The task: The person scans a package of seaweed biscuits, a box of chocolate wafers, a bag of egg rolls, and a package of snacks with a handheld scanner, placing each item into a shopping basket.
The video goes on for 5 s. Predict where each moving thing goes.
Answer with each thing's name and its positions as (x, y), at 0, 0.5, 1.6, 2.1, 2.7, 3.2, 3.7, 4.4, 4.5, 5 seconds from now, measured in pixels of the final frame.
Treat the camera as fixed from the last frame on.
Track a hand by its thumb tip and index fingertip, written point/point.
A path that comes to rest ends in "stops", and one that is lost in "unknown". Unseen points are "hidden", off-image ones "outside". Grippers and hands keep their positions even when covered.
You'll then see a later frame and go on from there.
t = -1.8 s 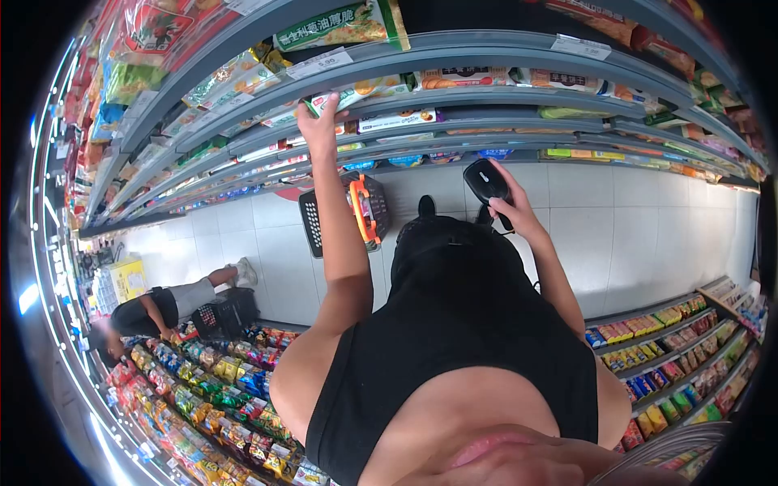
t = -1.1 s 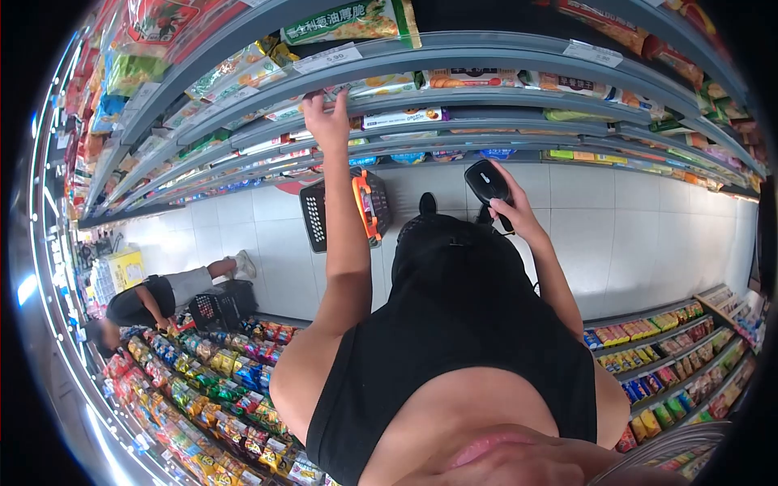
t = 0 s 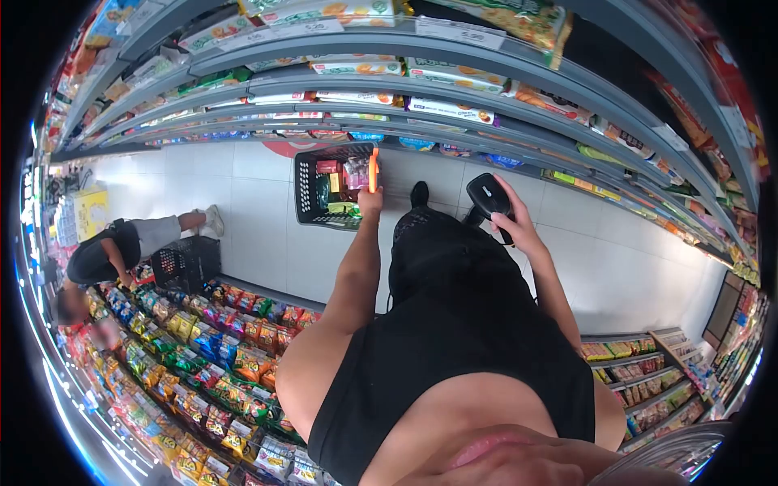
black handheld barcode scanner: (489, 197) (439, 189) (417, 233) (388, 294) (311, 251) (218, 172) (190, 157) (199, 115) (180, 102) (190, 90)
black shopping basket with orange handle: (337, 186) (325, 182) (282, 186) (269, 183) (252, 175) (238, 171) stops
left hand: (379, 186)/(372, 189) (370, 186)/(365, 194) (303, 196)/(302, 202) (283, 196)/(280, 198) (262, 192)/(261, 194) (250, 188)/(252, 189) (252, 182)/(253, 186) (248, 182)/(248, 186) (247, 184)/(247, 186) (206, 153)/(208, 145)
right hand: (492, 216)/(494, 177) (442, 209)/(446, 172) (411, 254)/(430, 218) (380, 310)/(409, 283) (307, 263)/(328, 235) (214, 182)/(226, 156) (182, 165)/(202, 140) (196, 148)/(206, 110) (181, 125)/(180, 87) (190, 113)/(195, 99)

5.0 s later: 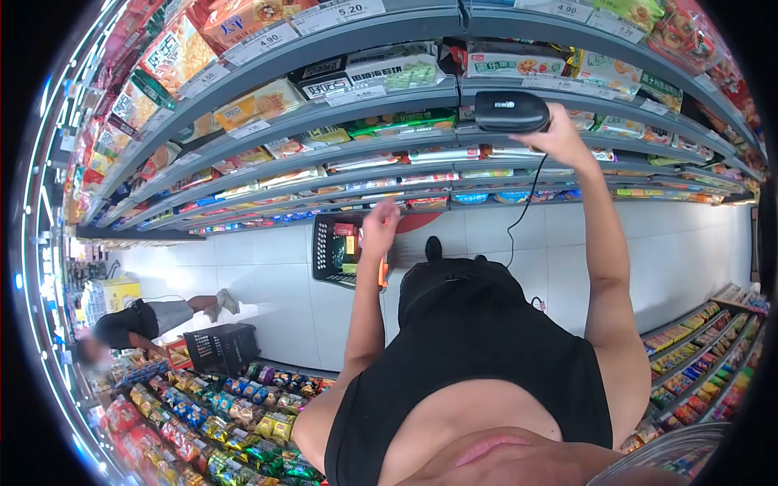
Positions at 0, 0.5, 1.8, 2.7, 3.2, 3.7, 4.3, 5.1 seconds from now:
black handheld barcode scanner: (511, 112) (532, 176) (533, 200) (537, 261) (529, 279) (549, 254) (549, 284) (564, 268)
white, green and black seaweed biscuit package: (371, 77) (385, 72) (424, 161) (461, 223) (469, 207) (492, 218) (487, 233) (495, 248)
left hand: (396, 211)/(393, 202) (373, 72)/(362, 50) (434, 180)/(412, 162) (473, 221)/(459, 219) (476, 202)/(465, 203) (502, 228)/(492, 211) (501, 223)/(522, 235) (509, 249)/(522, 261)
right hand: (512, 137)/(512, 124) (530, 201)/(529, 181) (531, 224)/(526, 204) (538, 282)/(533, 266) (536, 297)/(530, 275) (549, 272)/(547, 256) (551, 302)/(549, 282) (559, 285)/(558, 274)

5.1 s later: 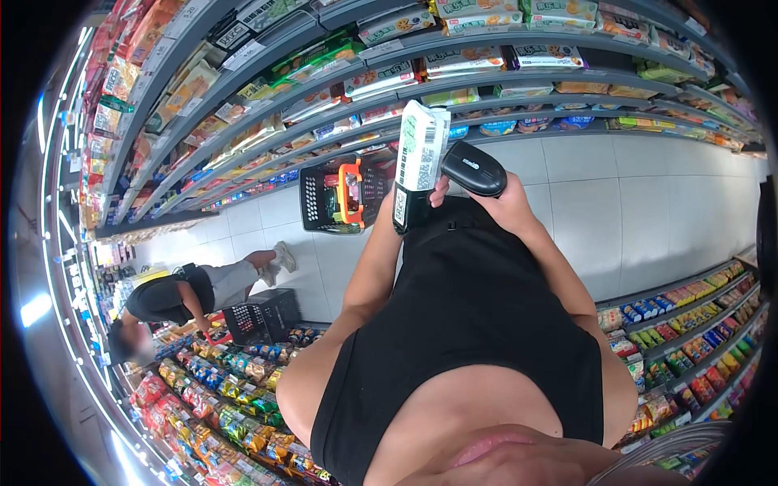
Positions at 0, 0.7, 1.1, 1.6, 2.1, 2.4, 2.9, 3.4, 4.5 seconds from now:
black handheld barcode scanner: (474, 169) (479, 163) (481, 170) (488, 176) (504, 171) (505, 169) (496, 171) (515, 170) (419, 132)
white, green and black seaweed biscuit package: (418, 164) (423, 165) (425, 164) (408, 148) (418, 162) (428, 163) (426, 166) (443, 161) (353, 136)
left hand: (419, 159)/(441, 172) (428, 160)/(446, 177) (430, 158)/(451, 172) (390, 142)/(408, 141) (420, 146)/(453, 163) (435, 153)/(460, 171) (431, 156)/(455, 173) (454, 154)/(477, 174) (324, 129)/(354, 124)
right hand: (468, 191)/(468, 178) (475, 184)/(476, 171) (475, 189)/(478, 180) (482, 198)/(483, 183) (495, 196)/(496, 177) (496, 192)/(497, 175) (488, 194)/(490, 179) (506, 192)/(508, 178) (413, 154)/(414, 144)

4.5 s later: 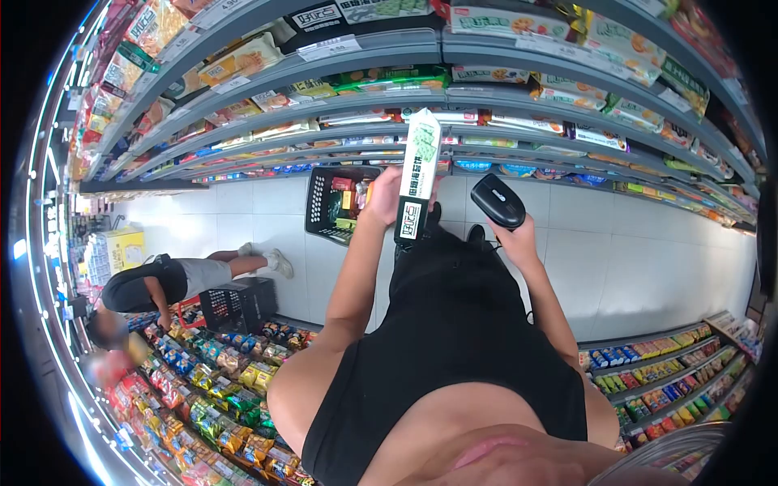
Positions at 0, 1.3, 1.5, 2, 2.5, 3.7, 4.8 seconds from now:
black handheld barcode scanner: (498, 200) (470, 184) (475, 187) (479, 191) (487, 197) (454, 212) (287, 189)
black shopping basket with orange handle: (339, 203) (339, 203) (339, 203) (339, 203) (345, 203) (334, 207) (287, 212)
white, green and black seaweed biscuit package: (417, 174) (357, 35) (358, 28) (363, 25) (355, 28) stops
left hand: (403, 168)/(435, 171) (297, 60)/(312, 37) (309, 46)/(324, 20) (330, 26)/(331, 12) (374, 215)/(362, 208) (356, 209)/(355, 213) (292, 211)/(292, 215)
right hand: (488, 221)/(490, 210) (455, 202)/(460, 192) (460, 205)/(466, 195) (466, 211)/(472, 200) (478, 216)/(481, 205) (448, 231)/(453, 223) (286, 205)/(288, 195)

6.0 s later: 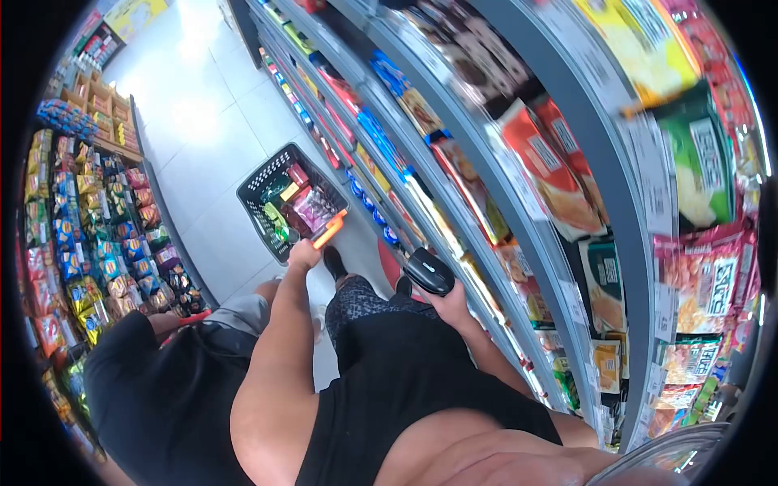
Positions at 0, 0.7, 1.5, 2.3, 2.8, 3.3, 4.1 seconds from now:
black handheld barcode scanner: (429, 271) (290, 177) (261, 52) (200, 27) outside outside outside
black shopping basket with orange handle: (292, 203) (238, 151) (218, 102) (195, 67) (196, 50) (192, 38) (188, 30)
left hand: (317, 248)/(312, 249) (266, 189)/(265, 191) (223, 135)/(224, 139) (202, 91)/(203, 95) (193, 71)/(192, 76) (187, 54)/(186, 59) (185, 46)/(182, 50)
right hand: (419, 291)/(424, 270) (283, 195)/(286, 181) (252, 62)/(260, 52) (193, 34)/(199, 30) (206, 0)/outside outside outside

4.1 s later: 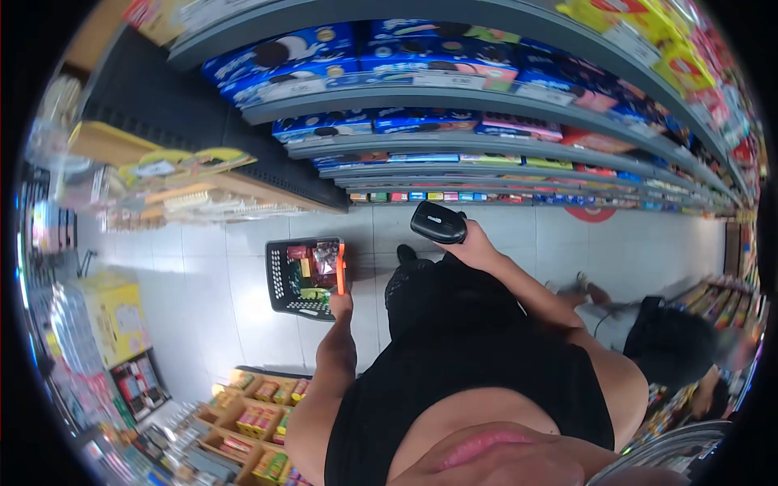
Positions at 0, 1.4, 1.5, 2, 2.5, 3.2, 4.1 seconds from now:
black handheld barcode scanner: (438, 224) (526, 242) (544, 239) (587, 240) (601, 245) (604, 244) (610, 238)
black shopping basket with orange handle: (306, 278) (351, 280) (362, 278) (407, 275) (417, 267) (428, 266) (432, 266)
left hand: (346, 291)/(344, 296) (379, 289)/(368, 290) (388, 289)/(374, 289) (439, 281)/(415, 283) (437, 295)/(424, 291) (454, 294)/(431, 292) (461, 300)/(432, 295)
right hand: (437, 244)/(436, 229) (527, 261)/(522, 242) (545, 259)/(541, 241) (587, 257)/(584, 245) (600, 260)/(597, 248) (602, 260)/(600, 249) (607, 254)/(606, 239)

